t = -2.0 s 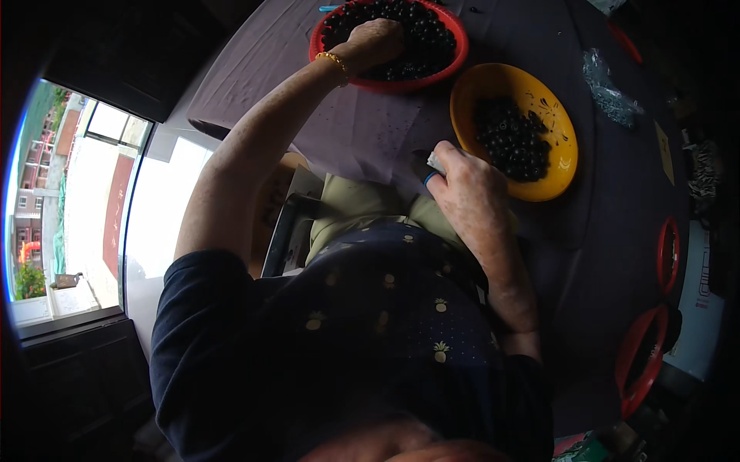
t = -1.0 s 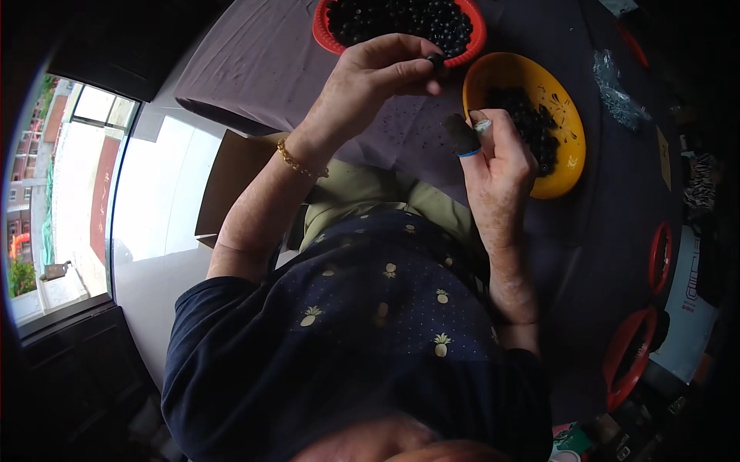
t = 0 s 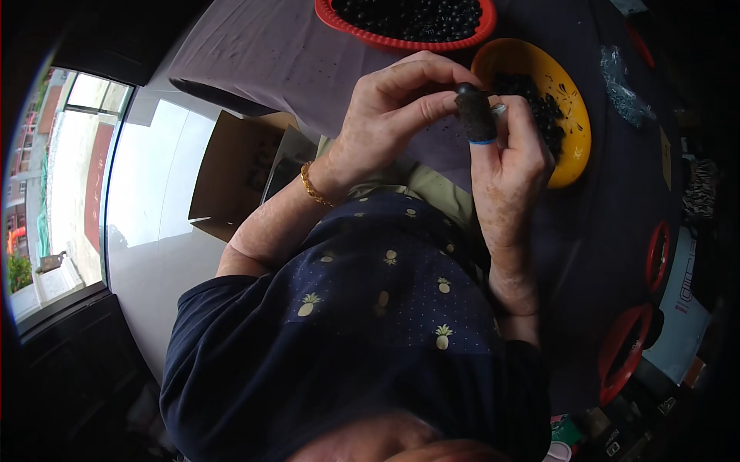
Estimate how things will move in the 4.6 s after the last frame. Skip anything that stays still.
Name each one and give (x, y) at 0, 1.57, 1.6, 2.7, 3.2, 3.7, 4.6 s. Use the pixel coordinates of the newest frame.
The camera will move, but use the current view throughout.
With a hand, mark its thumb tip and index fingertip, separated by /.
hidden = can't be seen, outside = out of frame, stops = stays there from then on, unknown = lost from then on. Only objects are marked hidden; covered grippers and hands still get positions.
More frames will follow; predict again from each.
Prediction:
small knife with taped handle: (496, 110) (471, 147) (473, 147) hidden (487, 132) (468, 140) (460, 149)
small round black fruit: (465, 90) (450, 121) (449, 121) (461, 117) (461, 115) (453, 120) (446, 108)
left hand: (457, 103)/(469, 81) (438, 117)/(464, 125) (437, 116)/(465, 124) (452, 119)/(476, 117) (453, 119)/(477, 114) (440, 111)/(467, 116) (427, 93)/(456, 94)
right hand: (458, 107)/(486, 115) (430, 147)/(468, 149) (434, 145)/(471, 150) (449, 134)/(482, 148) (449, 131)/(483, 144) (430, 141)/(472, 151) (452, 140)/(456, 99)

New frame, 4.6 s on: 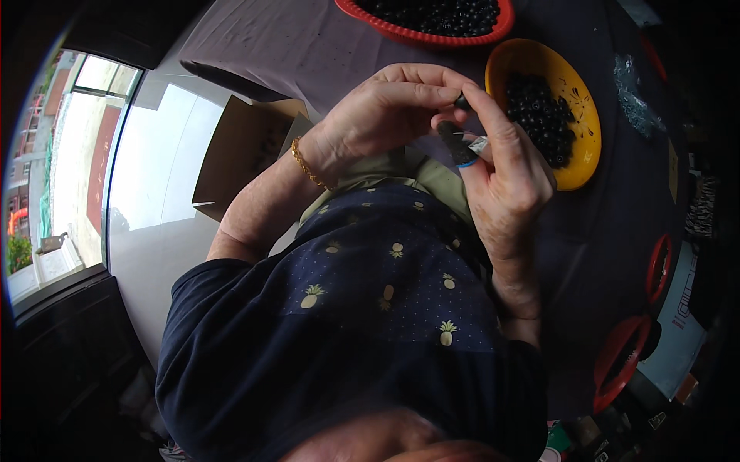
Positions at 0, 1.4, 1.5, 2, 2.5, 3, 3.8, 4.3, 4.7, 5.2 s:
small knife with taped handle: (475, 143) (448, 125) (452, 123) (458, 119) (491, 98) (504, 104) (527, 117) (503, 108) (502, 109) (514, 125)
small round black fruit: hidden hidden hidden hidden hidden (503, 95) (492, 95) (485, 96) (486, 97) (491, 105)
left hand: (446, 86)/(474, 90) outside outside outside outside/(475, 9) (484, 74)/(503, 75) (488, 107)/(499, 105) (477, 100)/(491, 83) (467, 98)/(490, 84) (479, 111)/(496, 97)
right hand: (467, 134)/(475, 93) (446, 135)/(454, 129) (449, 136)/(458, 129) (458, 129)/(463, 122) (487, 115)/(495, 100) (493, 107)/(519, 96) (498, 110)/(515, 102) (478, 117)/(506, 127) (477, 117)/(506, 124) (477, 119)/(508, 138)

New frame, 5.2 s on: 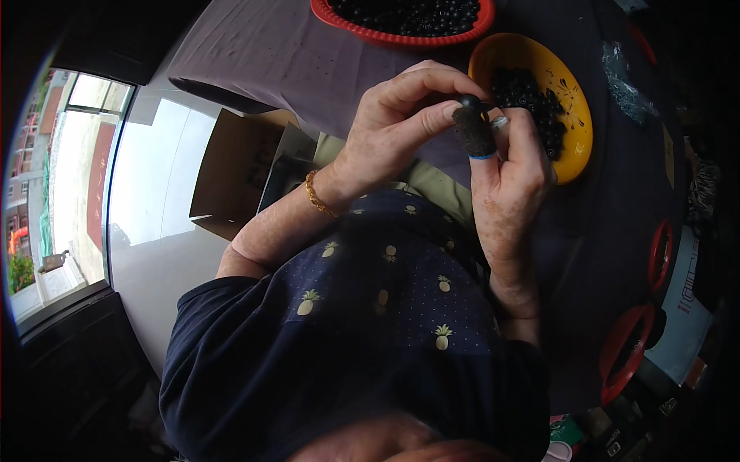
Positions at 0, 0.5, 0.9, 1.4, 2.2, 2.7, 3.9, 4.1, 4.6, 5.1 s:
small knife with taped handle: (496, 121) (497, 121) (493, 121) (479, 124) (468, 127) (455, 153) (450, 119) (451, 115) (466, 110) (489, 102)
small round black fruit: (471, 103) (471, 102) (467, 104) (453, 110) (438, 118) (432, 104) hidden hidden hidden hidden
small round black fruit: hidden hidden hidden hidden hidden hidden hidden hidden (449, 41) (460, 84)
left hand: (459, 110)/(476, 94) (459, 111)/(477, 95) (459, 113)/(475, 99) (443, 107)/(463, 105) (415, 100)/(455, 116) (414, 92)/(448, 100) outside outside (434, 34)/(452, 33) (445, 86)/(464, 72)
right hand: (457, 119)/(491, 135) (454, 120)/(490, 133) (457, 118)/(489, 131) (444, 125)/(480, 138) (450, 135)/(475, 130) (436, 144)/(446, 103) (454, 135)/(455, 121) (456, 133)/(457, 116) (477, 99)/(489, 94) (457, 99)/(475, 97)

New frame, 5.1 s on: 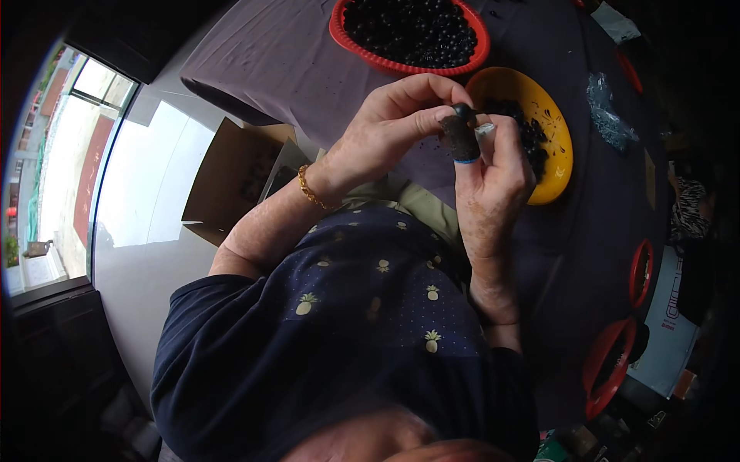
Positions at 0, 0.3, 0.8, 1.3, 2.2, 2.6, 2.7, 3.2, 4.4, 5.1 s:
small knife with taped handle: (483, 128) (484, 131) (485, 137) (472, 144) (468, 170) (453, 160) (450, 158) (438, 151) hidden (482, 142)
small round black fruit: (461, 112) (461, 114) (461, 121) (456, 130) (448, 120) (465, 108) (470, 92) hidden hidden hidden
small round black fruit: hidden hidden hidden hidden hidden hidden hidden hidden (442, 74) (458, 122)
left hand: (450, 113)/(464, 102) (453, 123)/(469, 106) (454, 123)/(469, 116) (448, 118)/(465, 129) (436, 109)/(462, 119) (457, 96)/(474, 105) (466, 83)/(473, 89) (515, 98)/(513, 85) (433, 70)/(450, 68) (449, 132)/(463, 114)
right hand: (457, 125)/(471, 124) (464, 127)/(473, 128) (463, 127)/(474, 136) (442, 141)/(474, 151) (449, 151)/(466, 123) (463, 138)/(482, 109) (478, 138)/(489, 115) (440, 166)/(444, 155) (468, 137)/(483, 140) (447, 141)/(474, 149)

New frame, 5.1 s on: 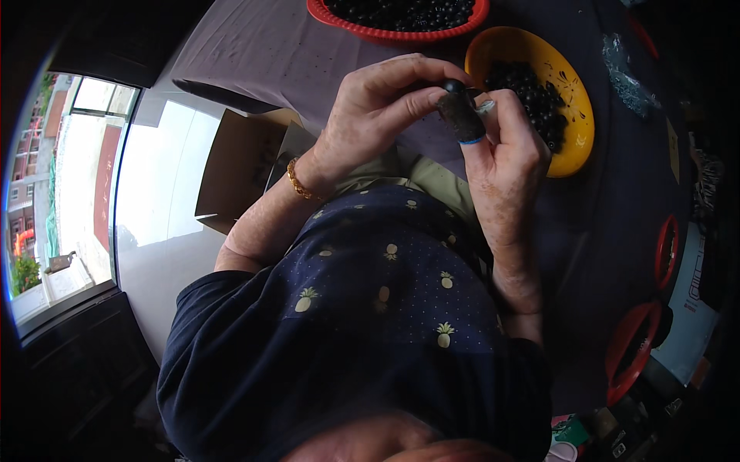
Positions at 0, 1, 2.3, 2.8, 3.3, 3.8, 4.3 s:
small knife with taped handle: (484, 107) (487, 109) hidden (446, 124) (440, 119) (494, 130) (492, 106)
small round black fruit: (453, 87) (458, 92) (415, 85) (422, 78) (435, 73) hidden hidden
left hand: (442, 99)/(459, 77) (451, 104)/(467, 87) (396, 73)/(440, 89) (406, 65)/(440, 79) (419, 62)/(452, 70) (513, 78)/(528, 68) outside
right hand: (441, 110)/(476, 117) (444, 109)/(476, 122) (475, 114)/(477, 92) (464, 124)/(442, 78) (466, 130)/(443, 72) (490, 135)/(486, 99) (483, 107)/(486, 89)

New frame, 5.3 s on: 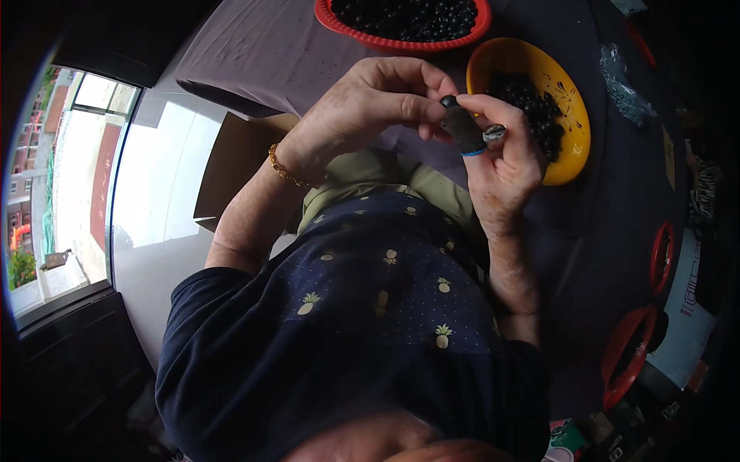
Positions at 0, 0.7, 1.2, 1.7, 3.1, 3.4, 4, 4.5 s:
small knife with taped handle: (493, 134) (484, 121) (476, 123) (474, 126) (487, 138) (459, 147) (496, 144) hidden
small round black fruit: (449, 103) (447, 101) (444, 106) (445, 107) (429, 104) (415, 94) hidden hidden
left hand: (442, 111)/(453, 100) (432, 101)/(454, 91) (437, 115)/(456, 101) (435, 118)/(456, 102) (412, 90)/(447, 114) (396, 83)/(430, 99) (494, 102)/(507, 90) outside
right hand: (452, 118)/(467, 100) (464, 120)/(473, 116) (442, 125)/(467, 131) (431, 128)/(470, 143) (454, 137)/(474, 131) (459, 137)/(451, 90) (477, 134)/(486, 108) (498, 122)/(507, 107)

